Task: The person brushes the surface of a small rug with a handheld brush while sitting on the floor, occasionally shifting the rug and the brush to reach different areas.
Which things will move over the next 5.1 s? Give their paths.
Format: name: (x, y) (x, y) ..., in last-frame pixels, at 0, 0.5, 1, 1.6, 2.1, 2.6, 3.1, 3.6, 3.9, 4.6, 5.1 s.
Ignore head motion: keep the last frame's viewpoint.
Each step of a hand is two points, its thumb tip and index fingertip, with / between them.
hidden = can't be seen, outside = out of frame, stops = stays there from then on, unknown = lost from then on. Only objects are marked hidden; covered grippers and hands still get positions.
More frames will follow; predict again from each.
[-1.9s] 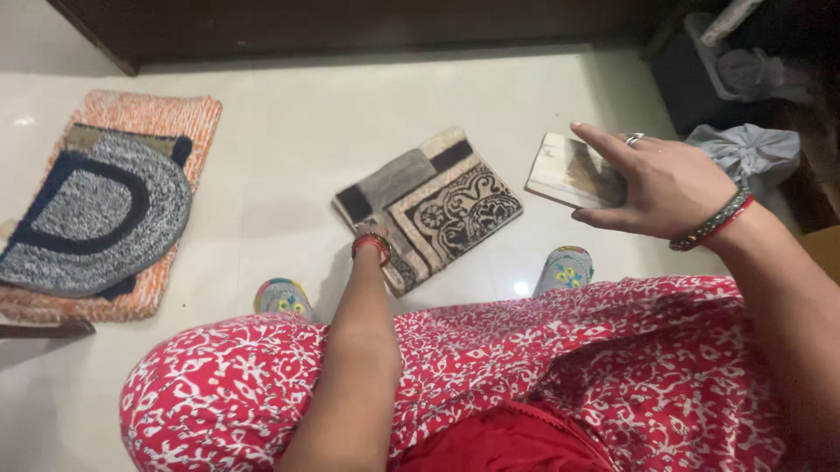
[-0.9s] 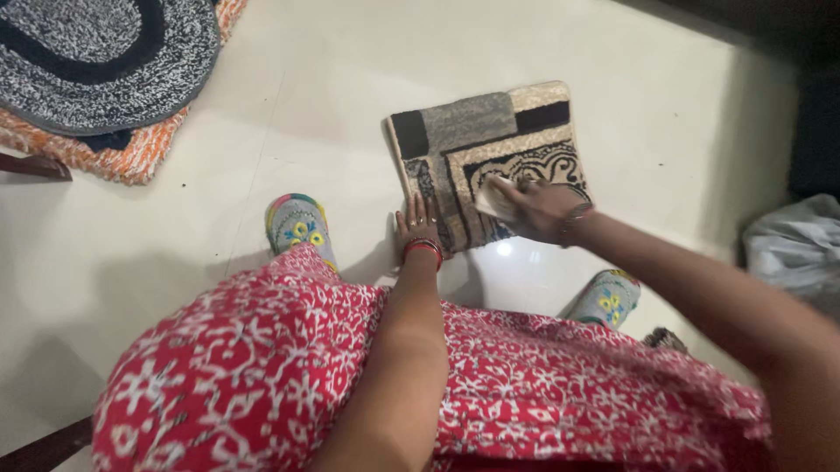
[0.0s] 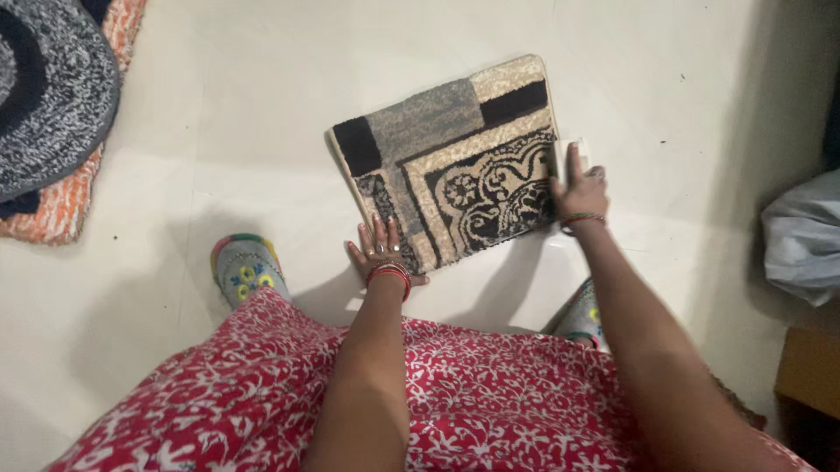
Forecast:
wooden scrub brush with white bristles: (570, 172) (486, 222) (421, 227) (469, 170) (549, 136) (391, 185) (540, 156) (481, 166) (521, 163) (519, 170) (727, 293)
left hand: (429, 288)/(388, 219) (428, 289)/(388, 218) (426, 289)/(390, 220) (423, 287)/(388, 224) (431, 294)/(390, 222) (428, 291)/(391, 226) (432, 288)/(389, 222) (395, 196)/(369, 164) (398, 163)/(369, 132) (412, 171)/(391, 138) (808, 208)/(776, 5)
right hand: (549, 178)/(573, 139) (483, 240)/(486, 215) (415, 251)/(411, 212) (452, 187)/(466, 144) (529, 129)/(556, 104) (391, 203)/(385, 176) (516, 168)/(551, 129) (479, 162)/(491, 133) (546, 152)/(515, 152) (542, 132)/(486, 131) outside/(675, 246)

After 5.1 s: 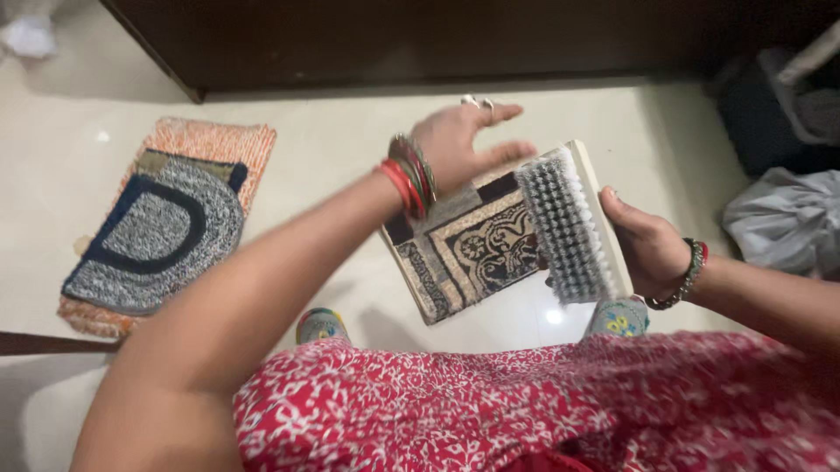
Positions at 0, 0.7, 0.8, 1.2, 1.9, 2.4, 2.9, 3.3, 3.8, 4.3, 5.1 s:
wooden scrub brush with white bristles: (574, 224) (548, 229) (552, 224) (587, 209) (551, 213) (540, 225) (519, 243) (553, 238) (550, 239) (559, 244) (591, 282)
left hand: (528, 154)/(514, 110) (557, 166)/(544, 160) (541, 153)/(535, 154) (434, 164)/(422, 169) (443, 194)/(415, 167) (524, 198)/(513, 194) (510, 215)/(516, 210) (456, 200)/(446, 213) (407, 231)/(418, 221) (429, 175)/(435, 166) (420, 284)/(404, 264)
right hand: (607, 187)/(544, 212) (580, 217)/(540, 190) (584, 209)/(542, 190) (625, 186)/(561, 199) (580, 195)/(539, 188) (559, 211)/(530, 185) (523, 221)/(513, 207) (532, 235)/(536, 201) (535, 229)/(534, 201) (547, 236)/(551, 200) (573, 266)/(572, 264)

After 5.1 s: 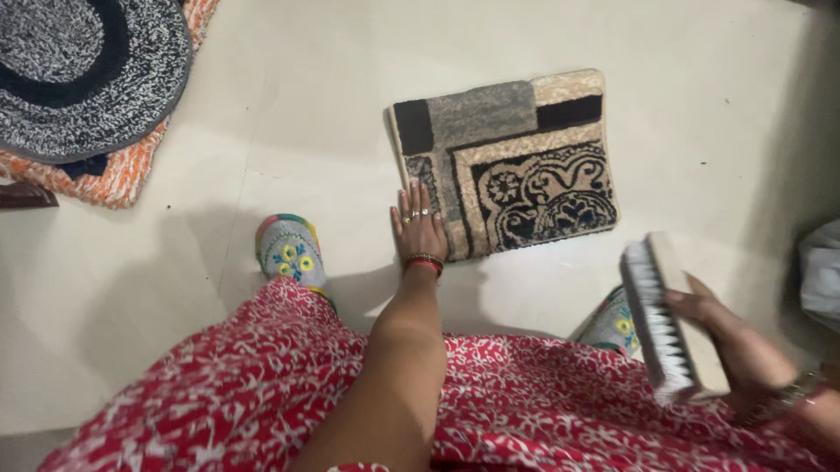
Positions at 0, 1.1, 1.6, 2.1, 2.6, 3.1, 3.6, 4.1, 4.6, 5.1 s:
wooden scrub brush with white bristles: (673, 320) (596, 186) (615, 191) (480, 187) (501, 187) (669, 198) (539, 198) (628, 192) (626, 191) (432, 174)
left hand: (435, 216)/(420, 185) (429, 230)/(418, 191) (431, 231)/(419, 192) (431, 230)/(420, 195) (433, 232)/(422, 194) (433, 235)/(421, 195) (432, 234)/(421, 194) (440, 234)/(456, 196) (489, 236)/(497, 205) (478, 255)/(478, 241)
right hand: (662, 296)/(652, 276) (571, 191)/(604, 161) (596, 199)/(621, 167) (473, 206)/(474, 174) (486, 211)/(503, 180) (640, 196)/(675, 177) (521, 212)/(538, 184) (603, 200)/(632, 170) (600, 202)/(629, 171) (433, 194)/(428, 161)

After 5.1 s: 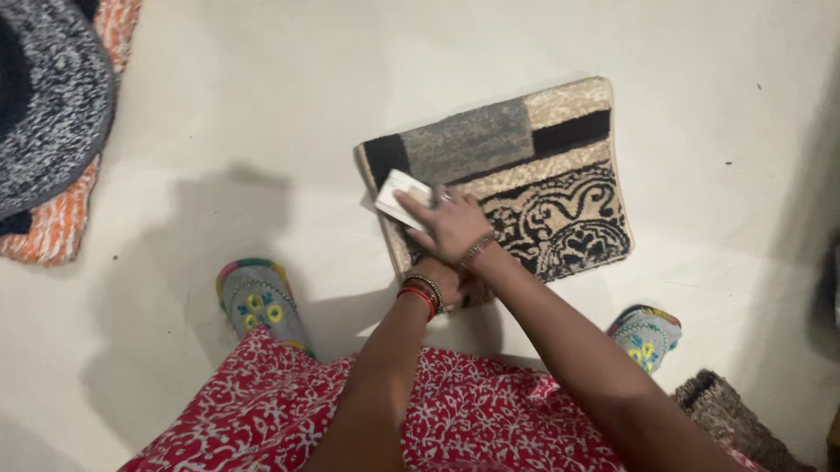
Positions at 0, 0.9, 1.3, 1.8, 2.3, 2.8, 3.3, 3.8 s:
wooden scrub brush with white bristles: (415, 206) (437, 171) (589, 102) (567, 129) (450, 193) (599, 154) (605, 152) (483, 214)
left hand: (469, 285)/(470, 263) (468, 278)/(475, 255) (472, 278)/(482, 255) (474, 277)/(487, 254) (469, 281)/(476, 259) (465, 269)/(481, 238) (428, 184)/(422, 145) (413, 188)/(420, 145)
right hand: (416, 229)/(409, 189) (431, 191)/(432, 162) (552, 110)/(597, 79) (542, 138)/(569, 99) (443, 209)/(453, 165) (576, 166)/(607, 127) (578, 165)/(611, 126) (468, 238)/(476, 197)

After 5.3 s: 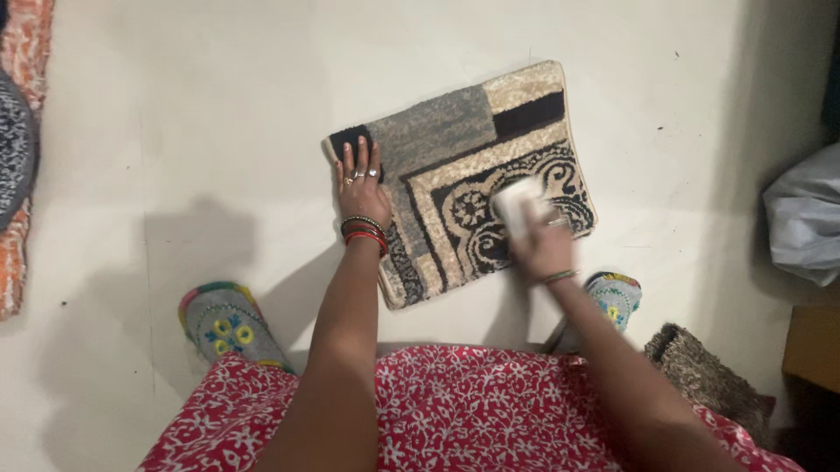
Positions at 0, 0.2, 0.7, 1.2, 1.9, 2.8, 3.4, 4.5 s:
beige, black and grey patterned rug: (462, 184) (462, 184) (462, 184) (462, 184) (548, 158) (432, 174) stops
wooden scrub brush with white bristles: (525, 216) (607, 188) (474, 229) (559, 179) (645, 156) (375, 259) (502, 166) (387, 165)
left hand: (377, 184)/(376, 139) (378, 183)/(375, 139) (375, 184)/(373, 138) (364, 177)/(327, 146) (557, 123)/(542, 78) (374, 274)/(357, 229) (397, 273)/(358, 216) (398, 259)/(357, 201)
right hand: (510, 227)/(522, 192) (583, 193)/(615, 161) (459, 251)/(467, 215) (533, 191)/(560, 151) (623, 160)/(679, 125) (369, 289)/(370, 241) (473, 184)/(508, 149) (388, 196)/(384, 155)

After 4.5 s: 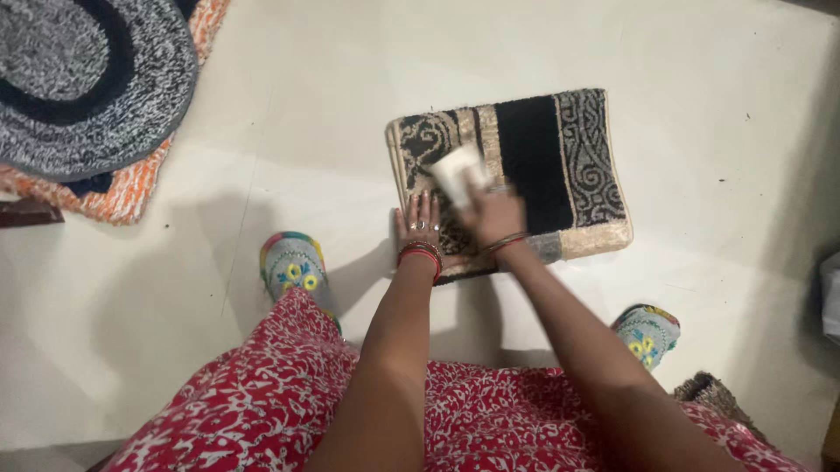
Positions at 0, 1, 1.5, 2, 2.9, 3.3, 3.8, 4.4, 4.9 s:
wooden scrub brush with white bristles: (467, 181) (558, 119) (414, 150) (508, 129) (510, 197) (599, 144) (679, 188) (633, 234) (513, 273)
right hand: (462, 208)/(466, 172) (538, 139)/(559, 99) (410, 176)/(409, 140) (505, 137)/(509, 140) (504, 222)/(506, 186) (578, 163)/(609, 123) (653, 196)/(684, 169) (612, 247)/(640, 219) (495, 291)/(508, 264)

